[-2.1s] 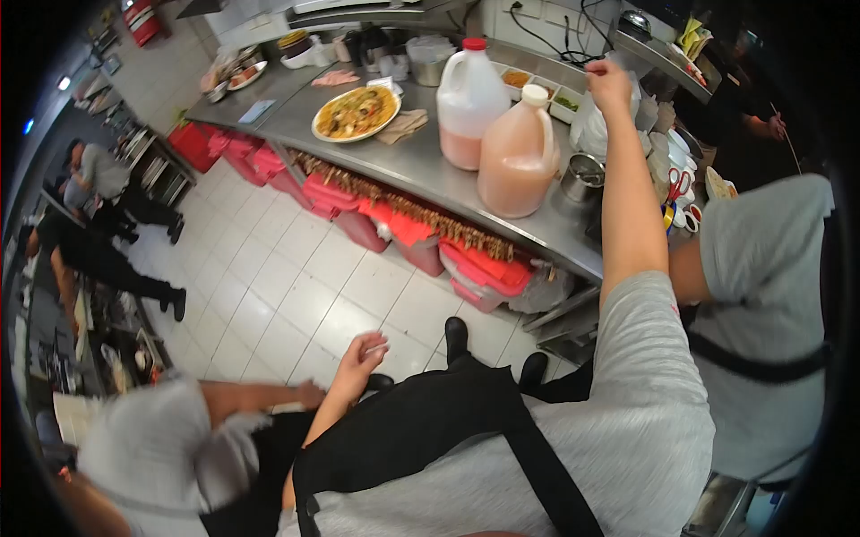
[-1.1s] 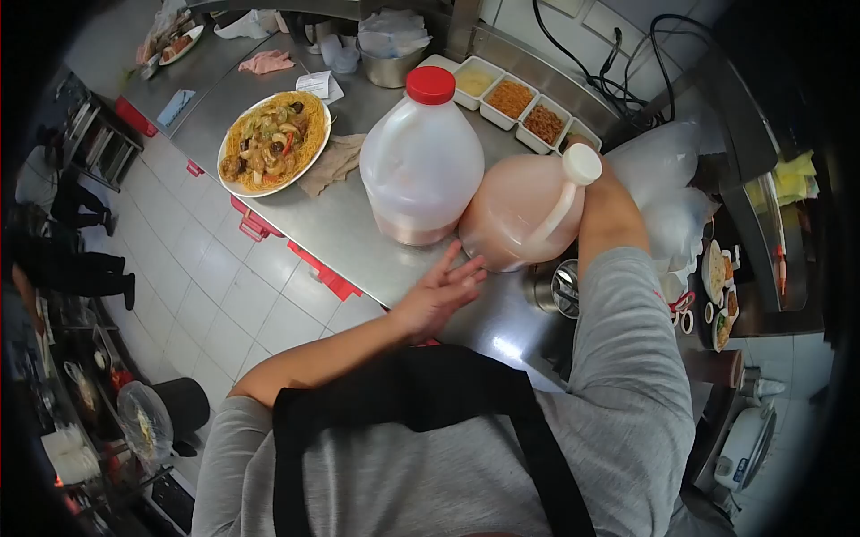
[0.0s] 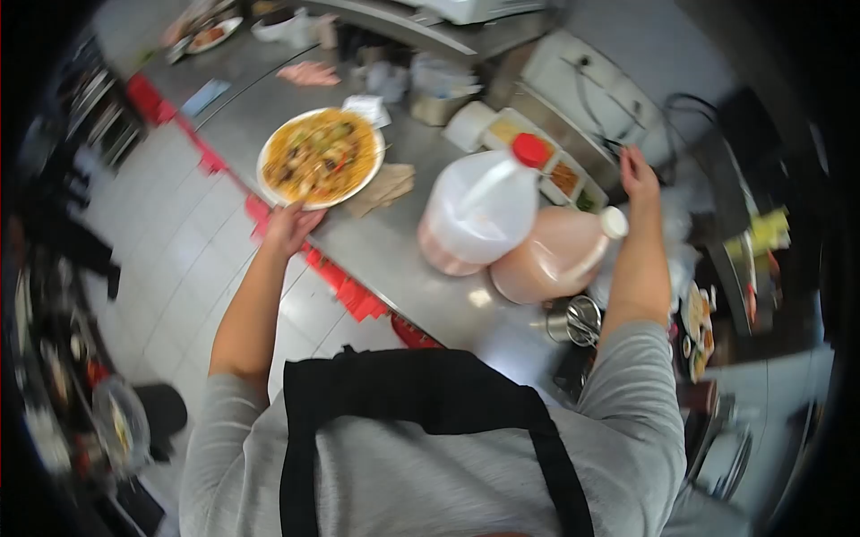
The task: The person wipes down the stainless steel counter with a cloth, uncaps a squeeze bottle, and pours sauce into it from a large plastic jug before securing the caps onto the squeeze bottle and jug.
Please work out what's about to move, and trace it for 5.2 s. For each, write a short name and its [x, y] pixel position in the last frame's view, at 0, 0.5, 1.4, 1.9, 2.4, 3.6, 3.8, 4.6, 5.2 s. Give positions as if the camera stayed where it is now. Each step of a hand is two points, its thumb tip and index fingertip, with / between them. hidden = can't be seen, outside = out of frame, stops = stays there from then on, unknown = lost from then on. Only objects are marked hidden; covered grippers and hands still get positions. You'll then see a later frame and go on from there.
white plate of noodles: [320, 157] [314, 192] [308, 209] [310, 209] [293, 243] [504, 410] [503, 389] [563, 399] [661, 392]
pinch of chopped green onion: [622, 152] [448, 87] [281, 205] stops
left hand: [301, 200]/[301, 194] [294, 239]/[297, 228] [285, 259]/[279, 233] [287, 256]/[297, 236] [233, 292]/[257, 260] [423, 386]/[464, 364] [417, 373]/[456, 351] [492, 356]/[530, 340] [631, 346]/[640, 340]
right hand: [631, 149]/[629, 144] [466, 81]/[456, 67] [274, 68]/[277, 62] [286, 92]/[288, 81] [433, 269]/[412, 263] [582, 468]/[552, 418] [604, 451]/[596, 415] [635, 450]/[619, 405] [676, 446]/[675, 409]

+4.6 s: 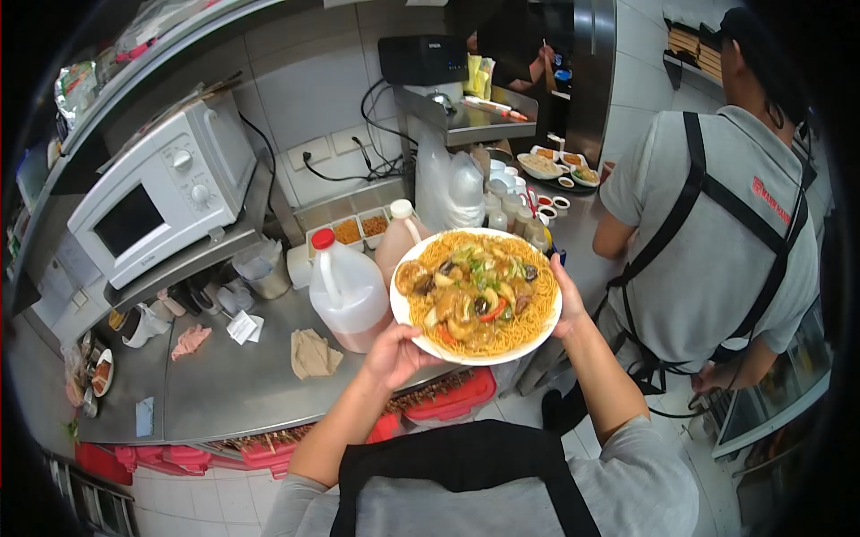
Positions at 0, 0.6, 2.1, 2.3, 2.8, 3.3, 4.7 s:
white plate of noodles: [476, 295] [529, 230] [607, 235] [605, 223] [601, 212] stops
white-capped jug of orange sauce: [400, 242] [400, 242] [400, 242] [400, 242] [400, 242] [400, 242] [557, 372]
left hand: [416, 328]/[430, 303] [475, 234]/[483, 226] [384, 381]/[361, 374] [385, 382]/[361, 374] [391, 376]/[369, 368] [391, 379]/[369, 369] [377, 382]/[362, 358]
right hand: [555, 253]/[515, 257] [594, 215]/[564, 210] [628, 245]/[620, 243] [623, 234]/[616, 237] [608, 230]/[616, 232] [565, 159]/[568, 159] [567, 347]/[580, 351]

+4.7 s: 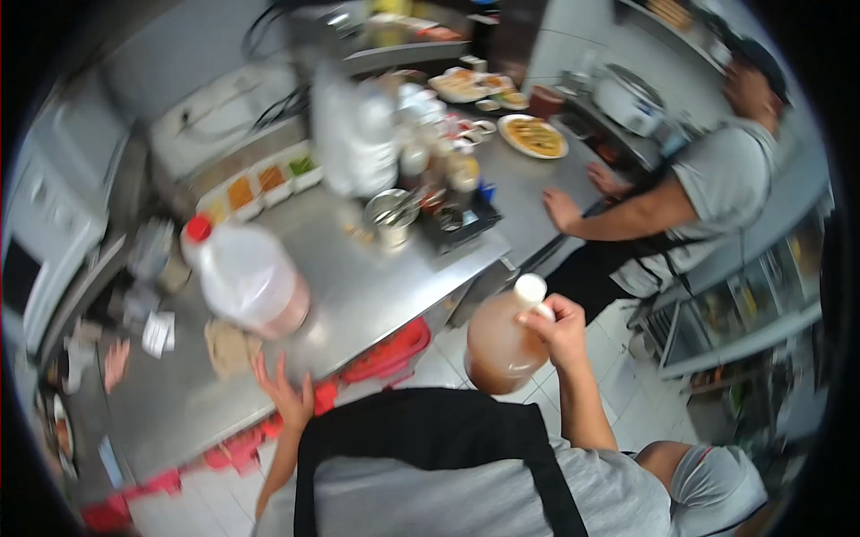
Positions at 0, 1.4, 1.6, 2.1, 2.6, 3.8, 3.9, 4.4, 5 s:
white-capped jug of orange sauce: [507, 340] hidden hidden [620, 242] [630, 223] [578, 166] [575, 164] [572, 164] [615, 135]
left hand: [305, 374]/[281, 353] [562, 310]/[564, 299] [568, 260]/[566, 249] [577, 210]/[573, 189] [570, 207]/[565, 186] [592, 156]/[578, 149] [591, 157]/[578, 149] [591, 157]/[577, 150] [603, 155]/[591, 141]
right hand: [519, 318]/[535, 320] [588, 383]/[592, 393] [594, 357]/[599, 366] [610, 255]/[614, 262] [616, 236]/[619, 240] [591, 186]/[587, 182] [591, 180]/[587, 177] [573, 169]/[574, 167] [613, 207]/[610, 209]

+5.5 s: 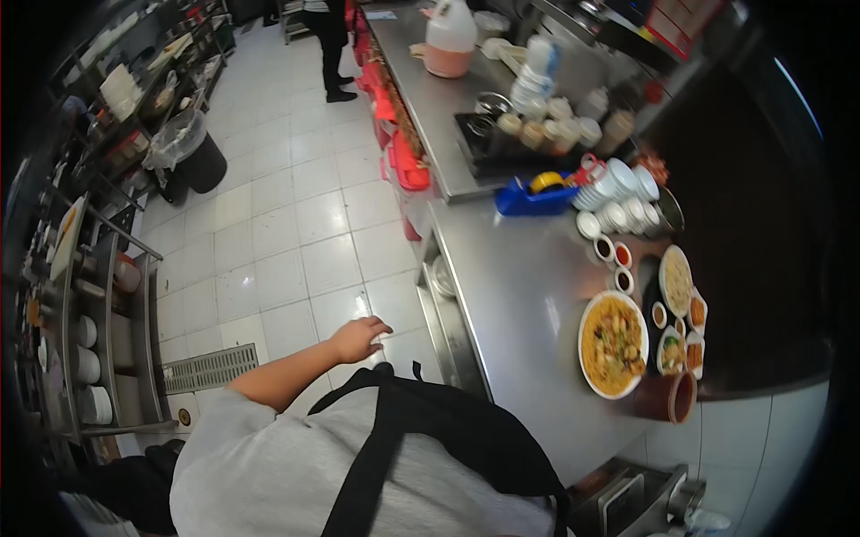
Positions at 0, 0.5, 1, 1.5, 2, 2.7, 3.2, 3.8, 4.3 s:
tan cloth: [418, 50] [418, 50] [418, 50] [420, 54] [406, 49] [413, 57] [410, 57] [433, 9] [415, 18]
blue cloth: [380, 15] [380, 15] [380, 15] [380, 15] [380, 15] [440, 3] [385, 11] outside [433, 3]
left hand: [381, 350]/[394, 334] [305, 250]/[310, 225] [253, 291]/[245, 294] [265, 104]/[260, 95] [362, 18]/[373, 8] [437, 4]/[445, 1] [375, 10]/[385, 7] outside [431, 3]/[436, 3]
right hand: [506, 437]/[506, 431] [426, 224]/[427, 221] [357, 43]/[360, 41] [420, 37]/[433, 38] [407, 38]/[407, 33] [407, 43]/[416, 42] [406, 42]/[414, 40] [426, 4]/[428, 1] [417, 7]/[420, 7]

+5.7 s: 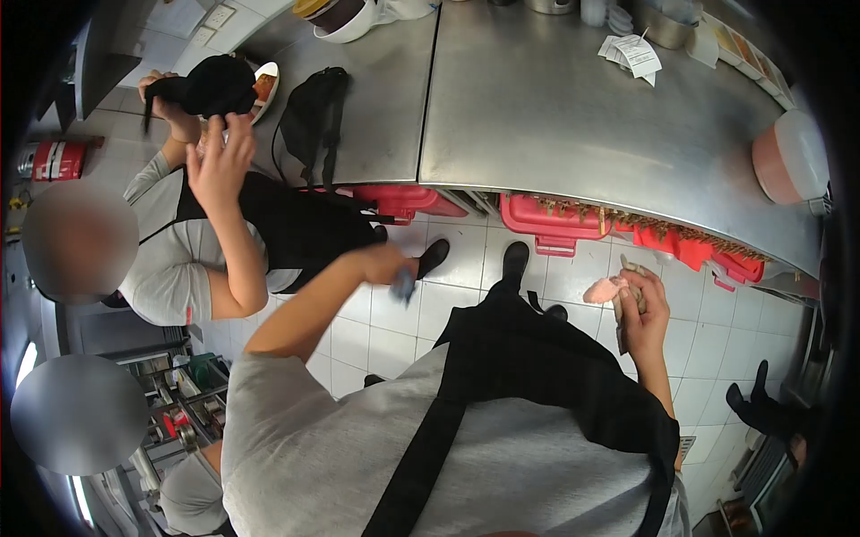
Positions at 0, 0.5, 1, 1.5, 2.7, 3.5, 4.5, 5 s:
tan cloth: [626, 298] [637, 309] [639, 300] [634, 282] [643, 342] [651, 386] [674, 378] [698, 404]
blue cloth: [402, 282] [411, 49] [419, 153] [377, 134] [447, 59] [381, 132] [510, 137] [761, 207]
pink cloth: [605, 290] [617, 299] [616, 292] [608, 277] [625, 331] [633, 381] [666, 365] [702, 387]
left hand: [398, 268]/[414, 261] [412, 69]/[419, 54] [414, 172]/[423, 159] [397, 139]/[373, 126] [472, 68]/[467, 53] [403, 137]/[394, 119] [525, 160]/[509, 126] [747, 215]/[758, 204]
right hand: [626, 290]/[627, 274] [637, 300]/[639, 284] [634, 291]/[636, 275] [628, 275]/[628, 259] [642, 334]/[646, 322] [647, 395]/[653, 384] [681, 381]/[686, 374] [718, 403]/[720, 401]

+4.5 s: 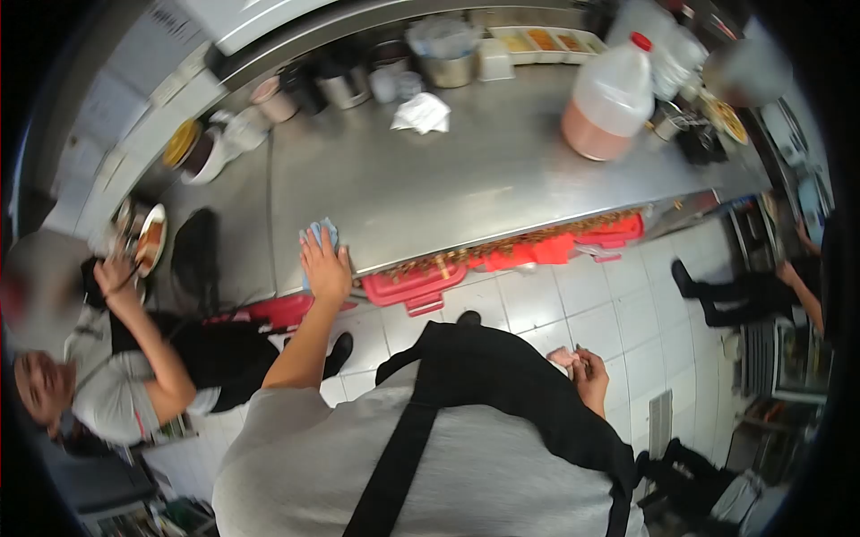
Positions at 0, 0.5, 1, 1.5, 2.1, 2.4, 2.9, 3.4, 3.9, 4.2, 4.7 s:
tan cloth: [579, 362] [625, 370] [691, 326] [737, 217] [722, 171] stops
blue cloth: [322, 236] [576, 175] [667, 143] [696, 158] hidden hidden hidden hidden [702, 164] stops
pink cloth: [562, 357] [619, 354] [686, 315] [733, 195] [710, 161] stops
black smartphone: hidden hidden hidden hidden [727, 32] [715, 27] [720, 29] [762, 110] [746, 238] [739, 267] [747, 269]
left hand: [345, 248]/[324, 226] [575, 190]/[584, 173] [664, 161]/[663, 140] [703, 183]/[698, 162] [726, 50]/[716, 45] [710, 26]/[703, 23] [711, 35]/[706, 28] [754, 132]/[743, 117] [738, 256]/[733, 270] [729, 269]/[723, 283] [736, 220]/[724, 249]
right hand: [577, 363]/[579, 355] [639, 358]/[642, 355] [707, 318]/[708, 313] [752, 197]/[752, 194] [744, 162]/[746, 154] [742, 169]/[742, 161] stops

